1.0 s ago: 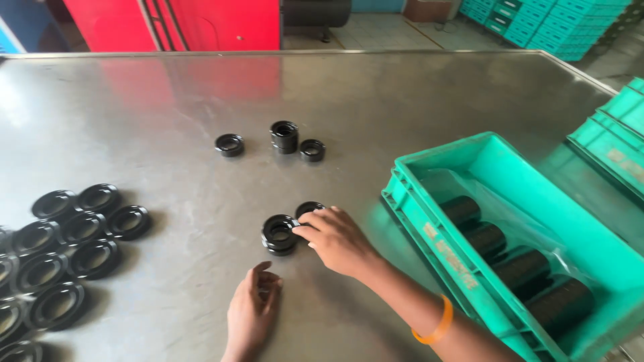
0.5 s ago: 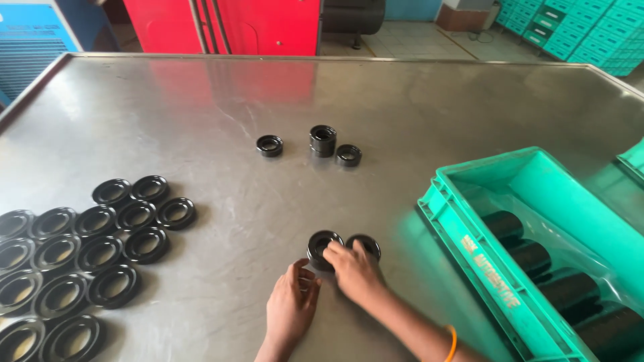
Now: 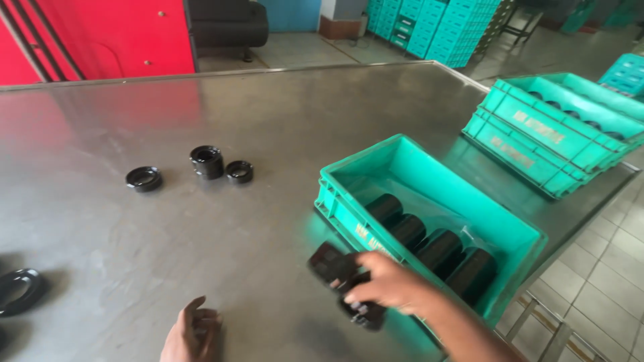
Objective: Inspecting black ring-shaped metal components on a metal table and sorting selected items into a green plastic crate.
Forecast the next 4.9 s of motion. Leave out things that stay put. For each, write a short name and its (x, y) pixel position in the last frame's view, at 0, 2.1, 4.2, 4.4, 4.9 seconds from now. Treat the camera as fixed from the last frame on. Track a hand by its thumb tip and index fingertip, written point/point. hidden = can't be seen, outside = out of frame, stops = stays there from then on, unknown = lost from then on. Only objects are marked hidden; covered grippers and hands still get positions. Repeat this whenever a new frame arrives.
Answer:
left hand: (216, 318)/(203, 297) (32, 264)/outside outside (15, 319)/outside (81, 323)/(50, 304)

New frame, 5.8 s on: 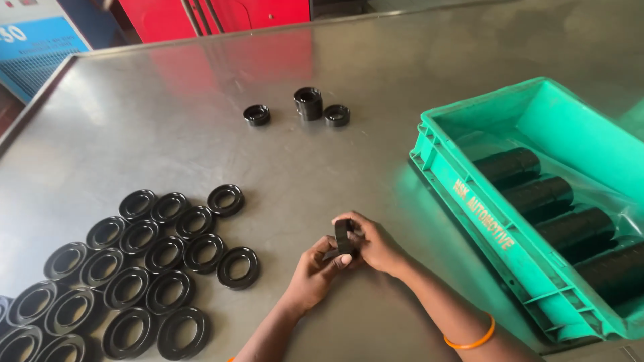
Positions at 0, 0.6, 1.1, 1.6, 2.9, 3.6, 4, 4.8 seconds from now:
black metal ring: (343, 238) (343, 237) (336, 241) (322, 239) (351, 192) stops
black metal ring: (238, 267) (238, 267) (238, 267) (238, 267) (303, 229) (335, 244) (339, 243) (308, 248)
left hand: (349, 256)/(348, 250) (347, 258)/(349, 254) (347, 259)/(350, 255) (305, 235)/(327, 238) (306, 242)/(301, 235) (342, 261)/(351, 252) (343, 262)/(349, 256) (275, 234)/(319, 234)
right hand: (344, 235)/(338, 229) (349, 242)/(341, 232) (345, 239)/(329, 220) (339, 242)/(333, 245) (361, 221)/(354, 203) (334, 235)/(327, 220) (340, 249)/(333, 230) (324, 260)/(320, 241)

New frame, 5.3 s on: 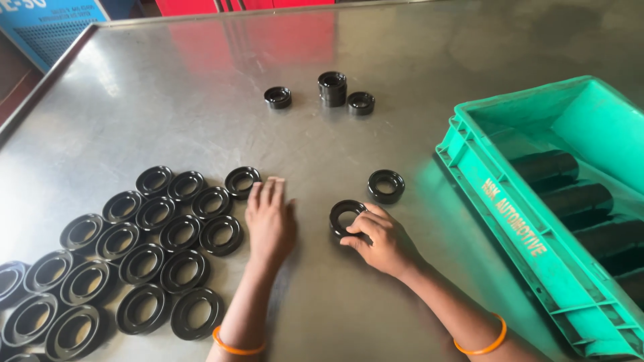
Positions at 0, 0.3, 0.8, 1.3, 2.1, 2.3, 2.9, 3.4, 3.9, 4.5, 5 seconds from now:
black metal ring: (348, 218) (356, 208) (361, 179) stops
black metal ring: (243, 182) (242, 187) (369, 223) (360, 228) (359, 233) (350, 226) (339, 238) (398, 197) (400, 187) stops
black metal ring: (220, 234) (220, 234) (220, 234) (220, 234) (220, 234) (220, 234) (220, 234) (224, 219) (364, 222) (359, 220) (352, 226)
left hand: (292, 203)/(280, 181) (265, 194)/(253, 185) (370, 244)/(370, 238) (367, 251)/(369, 243) (362, 247)/(367, 242) (335, 223)/(353, 227) (313, 221)/(337, 227) (252, 228)/(231, 230) (366, 240)/(365, 236) (369, 248)/(367, 242) (366, 255)/(364, 235)
right hand: (342, 243)/(353, 231) (353, 232)/(365, 226) (361, 226)/(354, 213) (359, 224)/(351, 206) (366, 228)/(354, 213) (358, 227)/(355, 221) (333, 258)/(330, 222) (381, 215)/(395, 214) (372, 226)/(355, 213) (374, 225)/(357, 199) (361, 239)/(353, 252)

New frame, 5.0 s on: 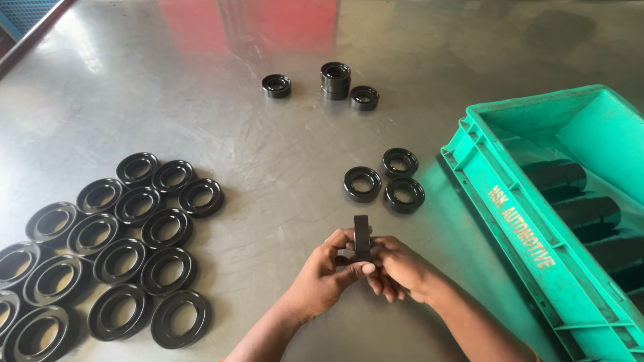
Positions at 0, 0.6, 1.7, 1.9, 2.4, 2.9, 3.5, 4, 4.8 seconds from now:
black metal ring: (361, 238) (353, 232) (349, 231) (344, 233) (342, 239) (342, 240) (340, 242) (341, 241) (347, 237)
left hand: (372, 268)/(369, 245) (364, 258)/(372, 227) (341, 232)/(364, 246) (349, 239)/(369, 225) (349, 239)/(370, 240) (351, 237)/(373, 226) (352, 238)/(375, 238) (355, 239)/(375, 238) (355, 241)/(376, 249)
right hand: (364, 248)/(354, 260) (366, 243)/(363, 279) (369, 243)/(353, 238) (393, 225)/(375, 204) (347, 269)/(362, 208) (350, 266)/(359, 207) (352, 266)/(362, 206) (352, 266)/(364, 204) (360, 259)/(364, 212)

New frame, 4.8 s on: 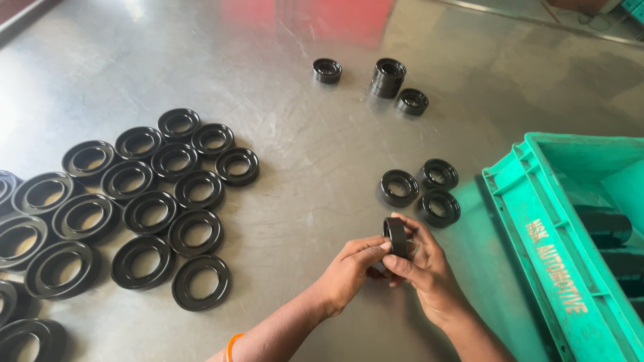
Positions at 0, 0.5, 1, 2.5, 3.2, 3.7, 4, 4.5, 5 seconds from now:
black metal ring: (395, 238) (394, 237) (398, 221) (418, 93) stops
black metal ring: (238, 166) (238, 166) (238, 166) (415, 243) (409, 238) (390, 225) (367, 234) (387, 237) (453, 200)
black metal ring: (198, 191) (198, 191) (198, 191) (198, 191) (198, 191) (198, 191) (198, 191) (198, 191) (210, 182)
left hand: (387, 244)/(405, 255) (381, 243)/(406, 252) (367, 232)/(367, 215) (404, 261)/(404, 255) (402, 259)/(403, 254) (361, 218)/(383, 225) (328, 205)/(367, 211) (351, 206)/(379, 220) (231, 194)/(214, 191)
right hand: (389, 262)/(397, 216) (389, 256)/(393, 222) (395, 238)/(399, 204) (414, 230)/(408, 203) (404, 220)/(397, 202) (393, 231)/(386, 220) (372, 262)/(368, 241) (370, 271)/(375, 249) (432, 207)/(448, 208)

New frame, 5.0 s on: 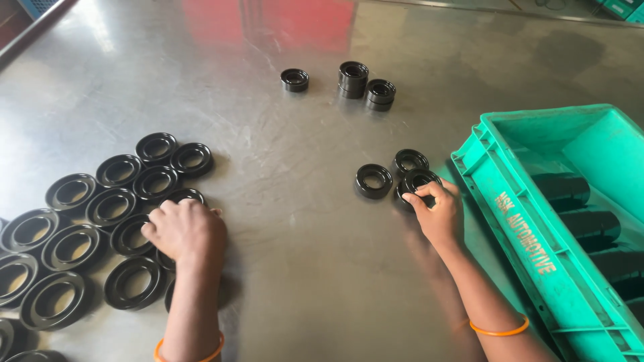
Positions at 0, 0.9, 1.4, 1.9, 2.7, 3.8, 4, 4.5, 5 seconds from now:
black metal ring: (185, 202) (373, 232) (375, 237) (366, 244) (345, 244) (414, 169) (423, 159) stops
black metal ring: (295, 79) (295, 79) (295, 79) (295, 79) (295, 79) (295, 79) (295, 79) (302, 117) (373, 235)
left hand: (208, 211)/(191, 210) (371, 253)/(370, 243) (380, 260)/(380, 250) (370, 250)/(371, 250) (306, 212)/(348, 219) (363, 247)/(345, 206) (358, 229)/(354, 214) (344, 217)/(318, 191) (361, 235)/(366, 243)
right hand: (405, 197)/(420, 196) (372, 227)/(366, 207) (376, 231)/(368, 209) (374, 229)/(363, 213) (336, 265)/(334, 231) (357, 130)/(365, 121) (297, 91)/(288, 71) (309, 108)/(304, 114) (369, 226)/(355, 207)

